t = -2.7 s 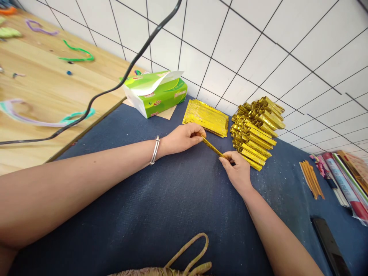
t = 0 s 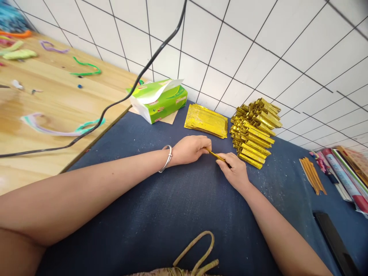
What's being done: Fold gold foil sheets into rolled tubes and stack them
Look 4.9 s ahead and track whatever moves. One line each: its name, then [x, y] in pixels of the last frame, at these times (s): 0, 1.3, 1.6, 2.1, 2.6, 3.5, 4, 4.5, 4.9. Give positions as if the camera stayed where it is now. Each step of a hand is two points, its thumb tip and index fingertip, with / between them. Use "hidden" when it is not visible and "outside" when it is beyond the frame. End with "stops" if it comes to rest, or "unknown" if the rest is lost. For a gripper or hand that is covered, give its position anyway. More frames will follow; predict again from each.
folded gold foil strip: [217, 156] [207, 141] [208, 139] [213, 142] [215, 145] [212, 143] stops
left hand: [207, 151]/[208, 153] [202, 137]/[204, 138] [202, 134]/[206, 134] [205, 144]/[208, 141] [208, 148]/[211, 148] [206, 145]/[206, 142] stops
right hand: [219, 162]/[214, 156] [216, 143]/[210, 142] [220, 141]/[214, 135] [226, 139]/[221, 134] [218, 142]/[222, 131] [218, 142]/[220, 135] [219, 142]/[219, 136] [219, 141]/[216, 141] [218, 142]/[216, 142]

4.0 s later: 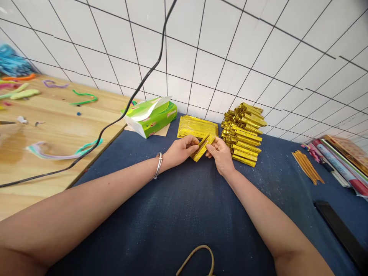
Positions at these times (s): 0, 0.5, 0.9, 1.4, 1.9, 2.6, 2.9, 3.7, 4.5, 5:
left hand: [198, 148]/[198, 147] [198, 147]/[198, 148] [199, 148]/[198, 149] [198, 148]/[197, 150] [199, 149]/[198, 151] [200, 150]/[199, 152] [200, 151]/[199, 153] [199, 151]/[199, 153] [200, 150]/[198, 135] [199, 149]/[200, 133]
right hand: [209, 145]/[209, 140] [209, 145]/[207, 145] [208, 145]/[207, 146] [208, 146]/[207, 149] [210, 145]/[207, 142] [206, 151]/[213, 135] [206, 151]/[212, 135] [207, 151]/[210, 136] [203, 155]/[202, 140] [204, 158]/[204, 140]

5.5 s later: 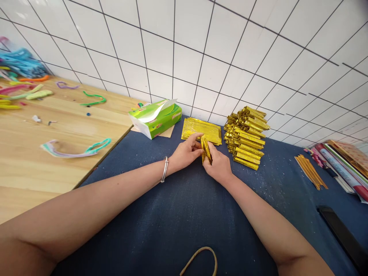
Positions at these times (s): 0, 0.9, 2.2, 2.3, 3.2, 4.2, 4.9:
left hand: [202, 152]/[204, 135] [204, 153]/[205, 135] [201, 145]/[195, 140] [202, 147]/[195, 142] [201, 146]/[200, 142] [202, 148]/[201, 143] [202, 148]/[202, 145]
right hand: [208, 158]/[209, 142] [208, 157]/[208, 144] [214, 147]/[219, 143] [214, 147]/[219, 144] [215, 147]/[217, 147] [214, 147]/[215, 148] [214, 147]/[213, 150]

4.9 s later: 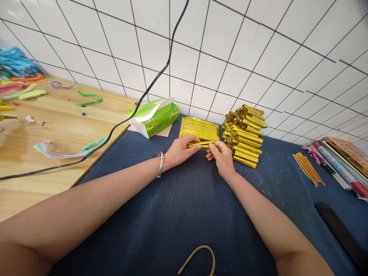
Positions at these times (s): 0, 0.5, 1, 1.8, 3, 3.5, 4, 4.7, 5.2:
left hand: [200, 147]/[200, 143] [198, 144]/[198, 142] [198, 144]/[198, 143] [197, 144]/[198, 143] [197, 145]/[199, 144] [198, 145]/[200, 143] [198, 146]/[202, 142] [201, 151]/[202, 142] [199, 145]/[198, 136]
right hand: [212, 145]/[211, 149] [212, 146]/[208, 144] [211, 146]/[211, 145] [212, 146]/[210, 145] [212, 145]/[212, 144] [212, 147]/[211, 138] [212, 147]/[211, 142] [211, 148]/[210, 144] [214, 145]/[214, 141]

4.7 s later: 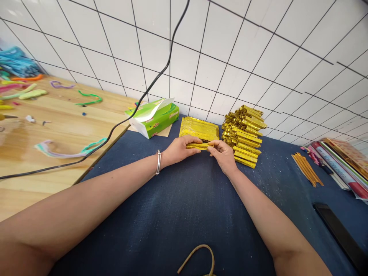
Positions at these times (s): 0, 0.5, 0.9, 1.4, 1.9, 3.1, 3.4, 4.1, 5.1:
left hand: [200, 151]/[202, 143] [198, 145]/[198, 136] [197, 144]/[195, 136] [193, 144]/[194, 141] [191, 149]/[191, 147] [192, 151]/[194, 144] [192, 152]/[194, 143] [192, 151]/[193, 147] [197, 148]/[197, 135]
right hand: [211, 148]/[210, 144] [214, 145]/[214, 142] [212, 146]/[213, 142] [210, 150]/[208, 145] [208, 153]/[205, 150] [206, 155]/[206, 145] [206, 156]/[205, 146] [207, 155]/[203, 149] [210, 150]/[208, 143]

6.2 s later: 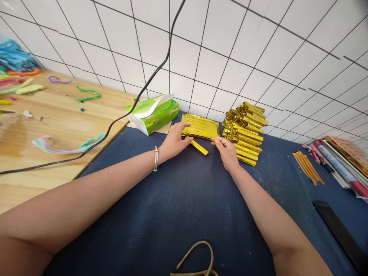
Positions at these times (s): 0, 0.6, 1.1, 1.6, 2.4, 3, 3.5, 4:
folded gold foil strip: [198, 146] [200, 149] [201, 142] [202, 145] [209, 143] [205, 144] [213, 138] [265, 103]
left hand: [192, 139]/[192, 126] [194, 149]/[197, 145] [195, 145]/[197, 141] [197, 149]/[199, 144] [201, 151]/[203, 146] [198, 139]/[197, 135] [200, 145]/[201, 138] [200, 143]/[201, 138]
right hand: [216, 141]/[212, 141] [214, 144]/[211, 142] [210, 146]/[213, 134] [204, 151]/[204, 144] [209, 147]/[212, 143] [208, 148]/[208, 143] [224, 143]/[220, 136] [269, 110]/[271, 103]

